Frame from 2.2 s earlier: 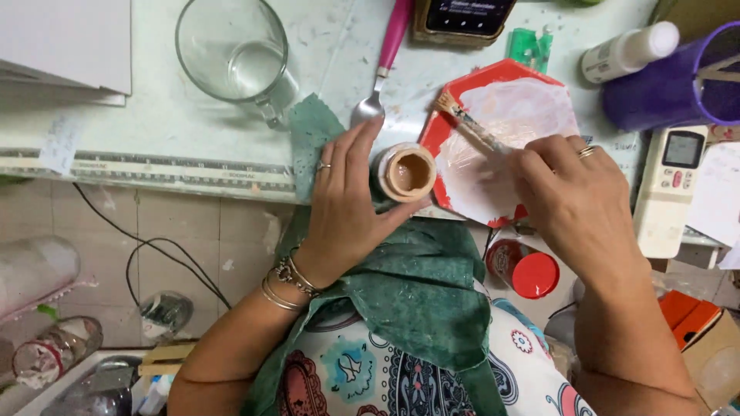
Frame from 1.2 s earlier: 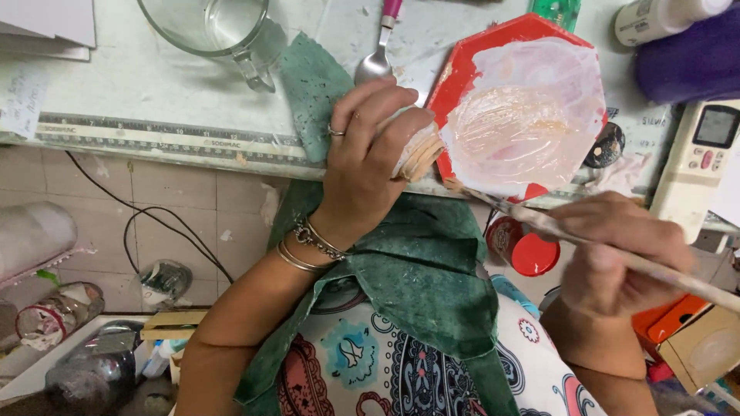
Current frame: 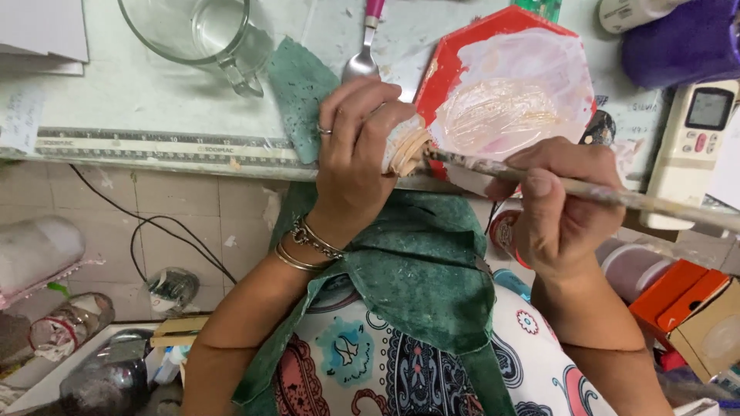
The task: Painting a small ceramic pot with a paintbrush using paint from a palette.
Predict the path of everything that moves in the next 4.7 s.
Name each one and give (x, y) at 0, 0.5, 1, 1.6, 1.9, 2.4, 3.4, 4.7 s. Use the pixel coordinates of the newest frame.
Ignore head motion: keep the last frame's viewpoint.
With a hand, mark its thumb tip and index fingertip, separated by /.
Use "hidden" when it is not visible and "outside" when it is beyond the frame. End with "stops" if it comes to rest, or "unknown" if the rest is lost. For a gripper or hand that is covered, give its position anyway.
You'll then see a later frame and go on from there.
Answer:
long paint-stained paintbrush: (567, 186) (545, 202) (539, 192) (561, 197) (559, 212) (529, 219) (538, 237) (598, 173)
left hand: (432, 124)/(407, 104) (434, 133)/(408, 105) (433, 130)/(407, 106) (435, 151)/(403, 102) (439, 165)/(409, 110) (431, 156)/(405, 108) (429, 138)/(391, 108) (430, 146)/(395, 110)
right hand: (544, 170)/(530, 164) (508, 186)/(498, 180) (506, 170)/(502, 174) (538, 179)/(558, 181) (559, 201)/(555, 199) (479, 193)/(467, 185) (539, 240)/(532, 233) (635, 200)/(645, 183)

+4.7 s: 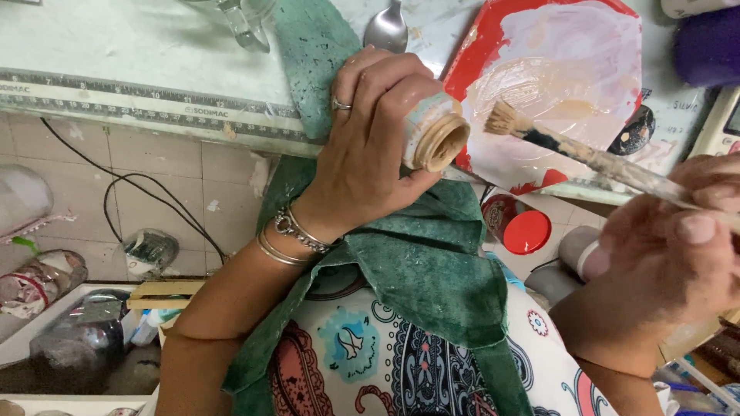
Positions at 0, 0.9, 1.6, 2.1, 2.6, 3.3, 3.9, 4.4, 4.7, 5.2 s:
small jar of peach paint: (428, 131) (422, 147) (423, 148) (423, 146) stops
long paint-stained paintbrush: (647, 181) (587, 204) (578, 174) (589, 184) (583, 218) (591, 215) (589, 188) (600, 210) (601, 211) (596, 164)
left hand: (464, 133)/(437, 88) (450, 133)/(444, 118) (454, 137)/(446, 120) (464, 146)/(444, 113) (466, 147)/(441, 108) (465, 143)/(441, 110) (465, 144)/(438, 104) (465, 137)/(443, 105) (463, 139)/(440, 104) (471, 155)/(437, 101)
right hand: (691, 218)/(697, 197) (645, 246)/(604, 227) (596, 160)/(598, 159) (601, 171)/(601, 173) (604, 211)/(614, 203) (603, 202)/(604, 202) (598, 185)/(588, 177) (616, 204)/(617, 202) (632, 212)/(625, 208) (604, 145)/(607, 170)

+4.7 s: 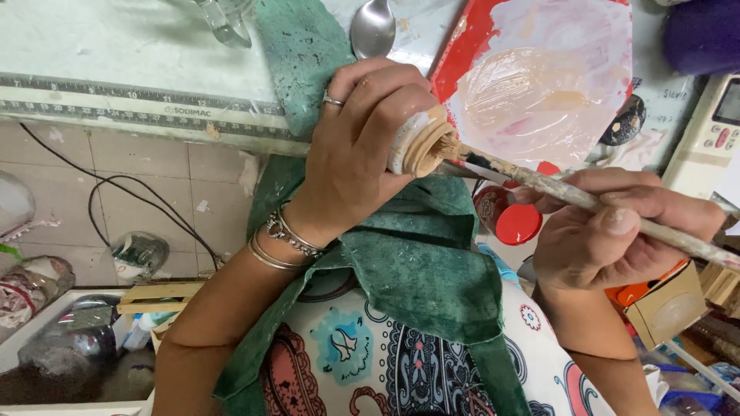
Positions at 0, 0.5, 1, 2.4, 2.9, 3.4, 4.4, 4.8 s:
small jar of peach paint: (417, 139) (414, 137) (415, 137) (426, 131) (434, 103) stops
long paint-stained paintbrush: (595, 205) (589, 156) (598, 178) hidden hidden (685, 180) (632, 102) (640, 105)
left hand: (454, 134)/(430, 99) (463, 150)/(428, 95) (462, 149)/(428, 98) (442, 157)/(437, 81) (445, 119)/(445, 59) (460, 117)/(446, 67) (449, 113)/(450, 69) (460, 116)/(453, 68)
right hand: (627, 205)/(620, 201) (597, 138)/(600, 163) (619, 157)/(618, 178) unknown

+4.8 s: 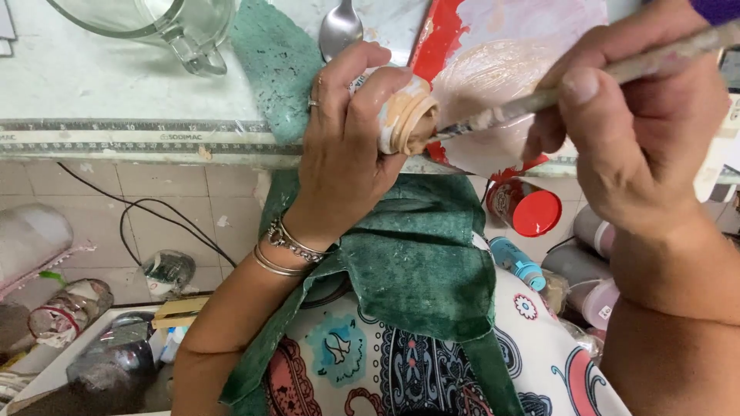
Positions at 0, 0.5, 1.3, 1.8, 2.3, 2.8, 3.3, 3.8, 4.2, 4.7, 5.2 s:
long paint-stained paintbrush: (578, 90) (576, 60) (581, 82) (536, 52) (537, 60) (539, 61) (553, 59) (562, 79) (552, 244) (551, 228) (527, 77)
left hand: (423, 115)/(400, 72) (419, 115)/(398, 71) (418, 114)/(387, 70) (405, 116)/(385, 69) (406, 119)/(382, 72) (403, 120)/(388, 74) (400, 121)/(392, 74) (401, 120)/(389, 74) (411, 120)/(387, 68) (408, 120)/(388, 68) (416, 126)/(383, 69)
right hand: (574, 65)/(570, 70) (571, 40)/(557, 59) (608, 60)/(612, 53) (495, 69)/(481, 65) (525, 44)/(508, 60) (541, 21)/(514, 63) (537, 38)/(514, 68) (550, 55)/(525, 73) (507, 217)/(501, 192) (509, 206)/(513, 195) (548, 46)/(532, 60)

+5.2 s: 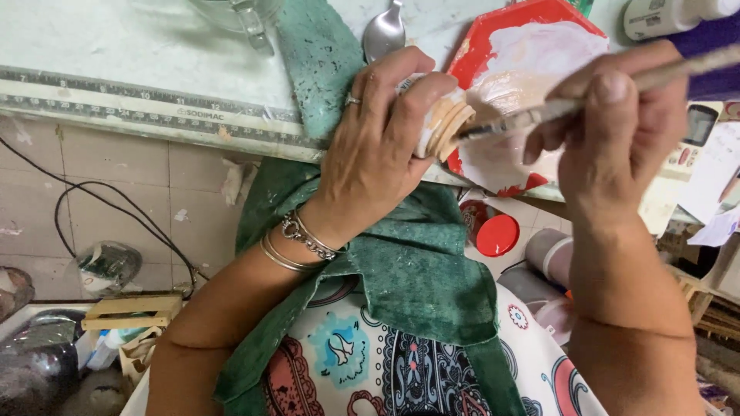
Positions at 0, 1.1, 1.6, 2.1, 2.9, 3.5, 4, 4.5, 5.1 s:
small jar of peach paint: (435, 116) (425, 110) (431, 107) (423, 118) (427, 125) (423, 120) (425, 124) (426, 133) (426, 141)
long paint-stained paintbrush: (584, 101) (535, 233) (530, 241) (593, 222) (578, 224) (566, 236) (553, 245) (580, 230) (595, 128)
left hand: (442, 136)/(441, 76) (462, 150)/(420, 67) (463, 150)/(426, 68) (457, 132)/(424, 74) (468, 130)/(426, 80) (469, 136)/(421, 81) (475, 150)/(420, 82) (463, 147)/(428, 88) (475, 162)/(440, 97)
right hand: (614, 77)/(585, 88) (488, 188)/(494, 180) (485, 190)/(506, 182) (564, 201)/(563, 196) (537, 199)/(540, 190) (506, 184)/(510, 174) (514, 204)/(527, 193) (545, 202)/(537, 203) (549, 121)/(556, 108)

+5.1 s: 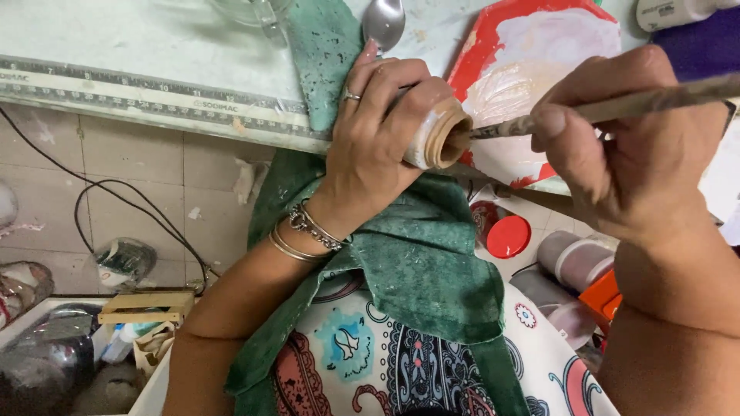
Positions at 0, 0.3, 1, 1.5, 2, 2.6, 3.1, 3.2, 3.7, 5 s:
small jar of peach paint: (431, 129) (433, 128) (433, 127) (433, 128) (434, 130) (427, 129) (423, 119) (424, 118) (424, 117) (434, 126)
long paint-stained paintbrush: (601, 111) (591, 103) (594, 166) (617, 153) (591, 156) (628, 166) (640, 182) (627, 187) (602, 205) (613, 179)
left hand: (481, 151)/(445, 85) (480, 136)/(443, 81) (465, 137)/(441, 77) (460, 130)/(439, 78) (463, 141)/(441, 82) (449, 154)/(436, 82) (453, 146)/(428, 87) (457, 144)/(425, 89) (457, 135)/(421, 76) (467, 137)/(434, 79)
right hand: (554, 104)/(561, 92) (558, 96)/(556, 89) (592, 156)/(585, 145) (656, 145)/(633, 144) (600, 138)/(598, 141) (662, 174)/(651, 171) (634, 183)/(647, 181) (635, 189)/(636, 179) (604, 206)/(614, 199) (611, 163)/(604, 166)

